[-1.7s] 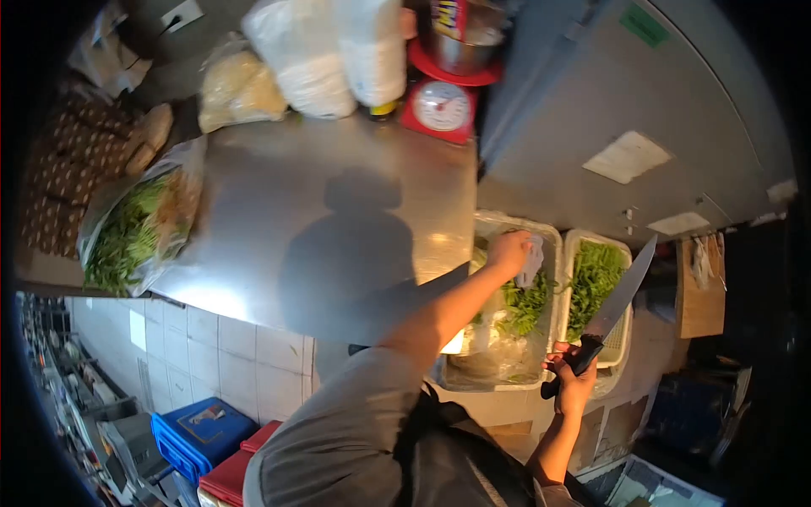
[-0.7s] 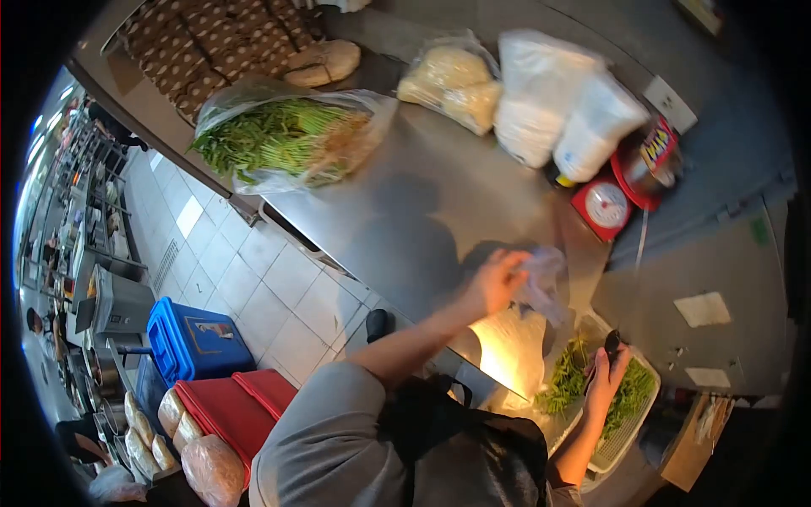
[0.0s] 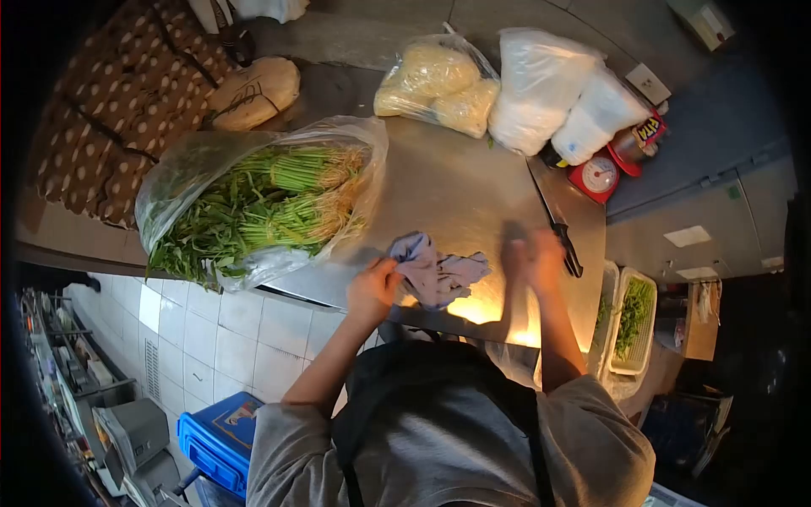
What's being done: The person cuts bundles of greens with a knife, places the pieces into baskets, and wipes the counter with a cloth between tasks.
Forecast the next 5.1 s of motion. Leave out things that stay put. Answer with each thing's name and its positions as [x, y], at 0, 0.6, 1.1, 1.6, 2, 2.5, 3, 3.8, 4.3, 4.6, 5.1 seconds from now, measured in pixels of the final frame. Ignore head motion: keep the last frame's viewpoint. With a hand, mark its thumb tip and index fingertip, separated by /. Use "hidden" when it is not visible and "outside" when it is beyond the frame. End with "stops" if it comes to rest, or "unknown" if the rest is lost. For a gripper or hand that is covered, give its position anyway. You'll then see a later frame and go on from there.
black-handled kitchen knife: [555, 223] [555, 223] [555, 223] [555, 223] [555, 223] [555, 223] [555, 223] [562, 243] [561, 272] [588, 316] [603, 234]
lavender cloth: [437, 271] [484, 304] [502, 234] [495, 251] [493, 238] [493, 263] stops
bundle of leafy greens: [266, 226] [266, 226] [266, 226] [266, 226] [266, 226] [262, 230] [275, 200] [267, 177] [483, 256] [520, 261] [513, 273]
left hand: [398, 276]/[395, 267] [444, 369]/[437, 346] [448, 286]/[440, 269] [448, 338]/[444, 330] [472, 311]/[468, 280] [275, 249]/[264, 198] [249, 234]/[246, 183] [293, 153]/[262, 97] [527, 279]/[525, 244] [566, 295]/[579, 271] [551, 327]/[567, 260]
right hand: [515, 252]/[526, 233] [524, 326]/[524, 315] [604, 241]/[608, 226] [565, 316]/[563, 316] [522, 309]/[526, 287] [310, 240]/[292, 200] [464, 222]/[476, 208] [574, 263]/[582, 258] [561, 303]/[563, 301] [590, 319]/[590, 317] [622, 270]/[630, 255]

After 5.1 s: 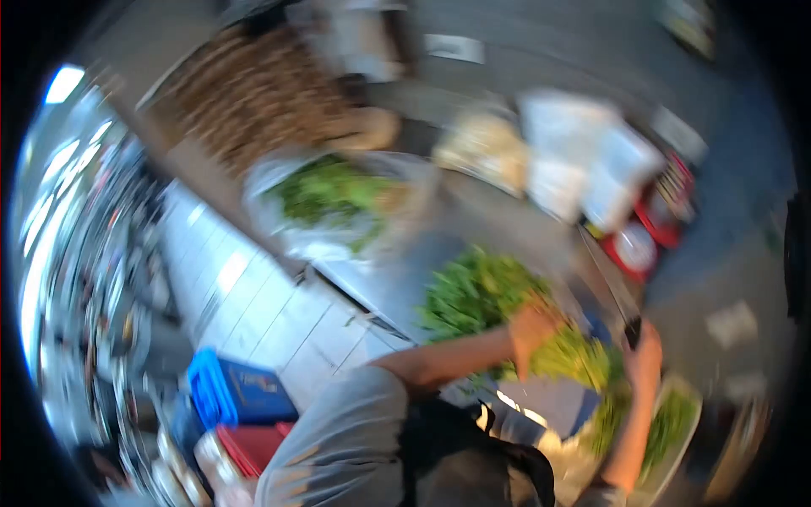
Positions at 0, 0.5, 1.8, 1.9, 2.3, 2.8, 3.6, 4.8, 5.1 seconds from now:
black-handled kitchen knife: [618, 302] [596, 284] [612, 383] [590, 377] [549, 385] [542, 384] [549, 355] [594, 338] [582, 356]
bundle of leafy greens: [507, 317] [483, 318] [530, 329] [535, 338] [524, 335] [522, 342] [528, 341] [501, 336] [502, 334]
left hand: [524, 380]/[562, 316] [501, 371]/[534, 305] [537, 360]/[562, 323] [534, 372]/[557, 328] [514, 374]/[544, 315] [517, 370]/[545, 322] stops
right hand: [624, 340]/[638, 323] [605, 313]/[610, 306] [581, 413]/[595, 409] [559, 415]/[575, 413] [523, 427]/[541, 422] [521, 425]/[533, 426] [534, 389]/[541, 383] [579, 376]/[594, 374] [553, 381]/[568, 377]

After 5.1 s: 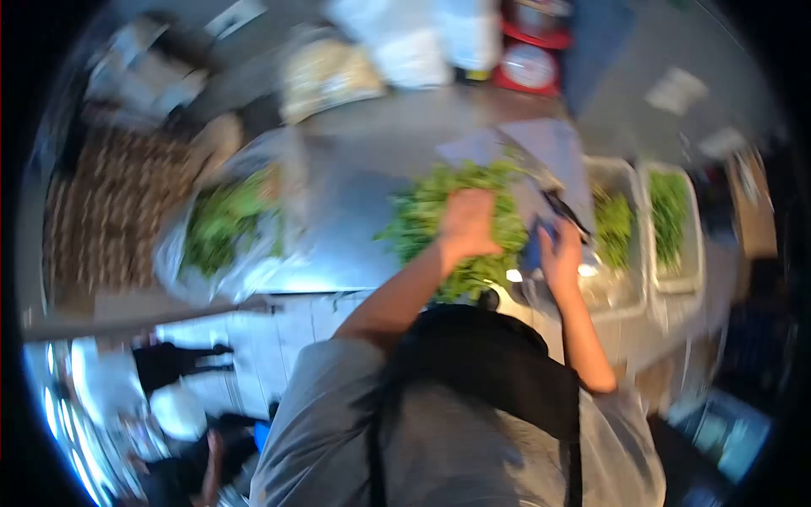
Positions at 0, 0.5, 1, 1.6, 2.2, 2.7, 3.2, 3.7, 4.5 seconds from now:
black-handled kitchen knife: [553, 200] [553, 200] [553, 200] [553, 200] [553, 200] [553, 200] [553, 200] [554, 177] [655, 274]
lavender cloth: [532, 171] [532, 171] [532, 171] [532, 171] [532, 171] [532, 171] [532, 171] [532, 171] [656, 236]
bundle of leafy greens: [459, 226] [454, 240] [430, 231] [697, 255] [680, 231] [677, 229] stops
left hand: [497, 249]/[488, 191] [497, 235]/[477, 200] [438, 235]/[438, 185] [706, 280]/[710, 230] [683, 245]/[675, 227] [680, 239]/[668, 219] [504, 225]/[494, 216] [465, 188]/[434, 167] [645, 224]/[642, 220]
right hand: [539, 236]/[550, 224] [487, 236]/[493, 229] [418, 237]/[464, 198] [705, 280]/[724, 242] [696, 246]/[704, 226] [686, 250]/[695, 238] [654, 230]/[656, 217] [571, 223]/[578, 205] [638, 283]/[643, 278]

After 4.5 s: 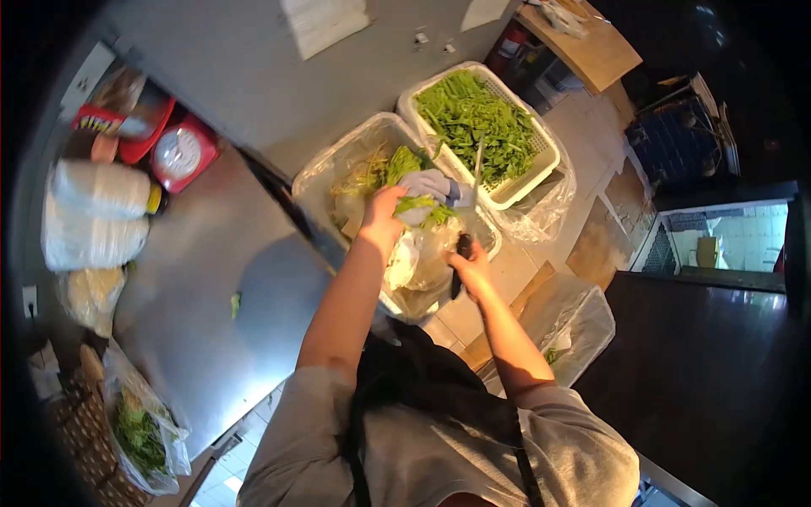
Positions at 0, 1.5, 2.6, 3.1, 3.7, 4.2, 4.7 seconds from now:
black-handled kitchen knife: [470, 222] [431, 3] [232, 292] stops
lavender cloth: [428, 193] [261, 152] [237, 272] stops
bundle of leafy greens: [139, 433] [139, 433] [139, 433] [140, 428] [116, 439] [182, 428] [224, 408]
large clear plastic bag: [142, 418] [142, 418] [142, 418] [142, 418] [142, 418] [132, 381] [156, 304]
left hand: [405, 190]/[405, 182] [130, 187]/[122, 168] [159, 469]/[156, 472] [196, 462]/[193, 460] [149, 450]/[148, 441] [146, 439]/[118, 429] [145, 341]/[136, 326]
right hand: [446, 256]/[454, 240] [382, 84]/[384, 43] [168, 369]/[155, 357] [139, 413]/[121, 404] [137, 448]/[112, 408] [260, 461]/[224, 412] [335, 487]/[306, 448]

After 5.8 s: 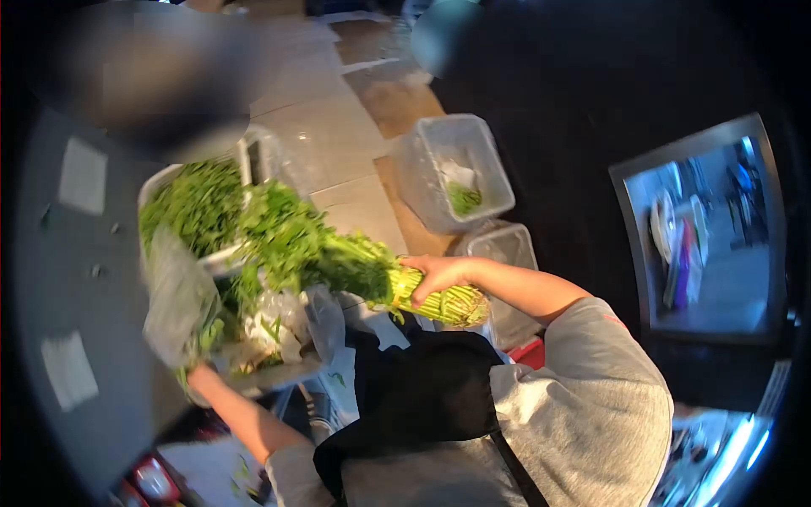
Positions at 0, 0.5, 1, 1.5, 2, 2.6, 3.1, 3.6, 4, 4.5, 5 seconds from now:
black-handled kitchen knife: [243, 483] [243, 483] [243, 483] [243, 483] [243, 483] [232, 481] [181, 400] [244, 500] [256, 504] [244, 496] [237, 485]
bundle of leafy greens: [336, 260] [299, 269] [214, 285] outside outside outside outside outside outside outside outside
large clear plastic bag: [181, 302] [227, 339] [230, 417] stops
left hand: [151, 324]/[141, 330] [273, 328]/[263, 318] [176, 364]/[151, 369] outside outside outside outside [278, 503]/outside [274, 503]/outside stops
right hand: [416, 305]/[394, 278] [365, 317]/[348, 275] [322, 310]/[296, 284] [256, 497]/outside outside [252, 483]/[242, 482] [224, 435]/[223, 423] outside outside outside [275, 490]/[253, 497]

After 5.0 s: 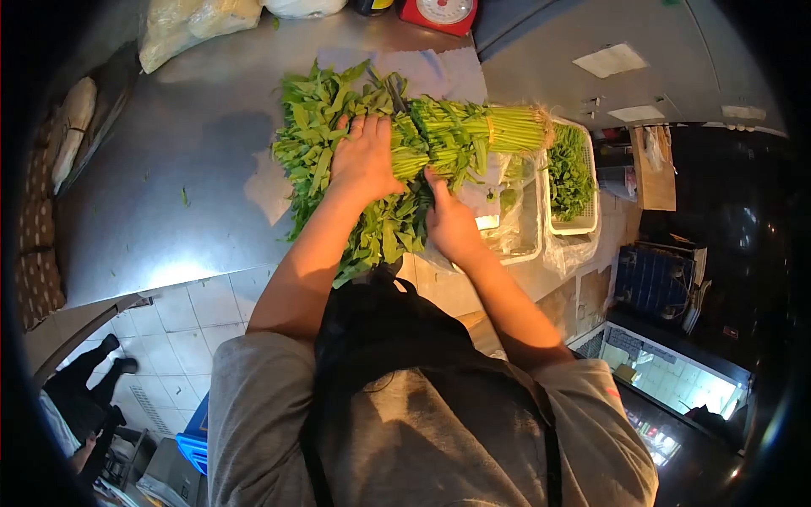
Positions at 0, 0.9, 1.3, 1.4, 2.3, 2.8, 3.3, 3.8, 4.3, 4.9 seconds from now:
black-handled kitchen knife: [412, 133] [421, 87] [446, 112] stops
bundle of leafy greens: [361, 165] [358, 165] [365, 169] [363, 167] [362, 200] [617, 263] [623, 237] [570, 198] [586, 192] [582, 192]
left hand: [397, 184]/[381, 119] [398, 187]/[386, 119] [400, 176]/[384, 105] [396, 175]/[388, 110] [370, 227]/[362, 160] [610, 285]/[626, 250] [626, 245]/[626, 218] [564, 201]/[552, 188] [581, 192]/[573, 172] [580, 198]/[577, 184]
right hand: [436, 210]/[432, 169] [465, 143]/[447, 113] [399, 210]/[419, 191] [391, 205]/[415, 185] [371, 237]/[392, 158] [607, 286]/[634, 248] [622, 245]/[634, 226] [572, 209]/[576, 197] [588, 186]/[594, 169] [586, 200]/[588, 183]

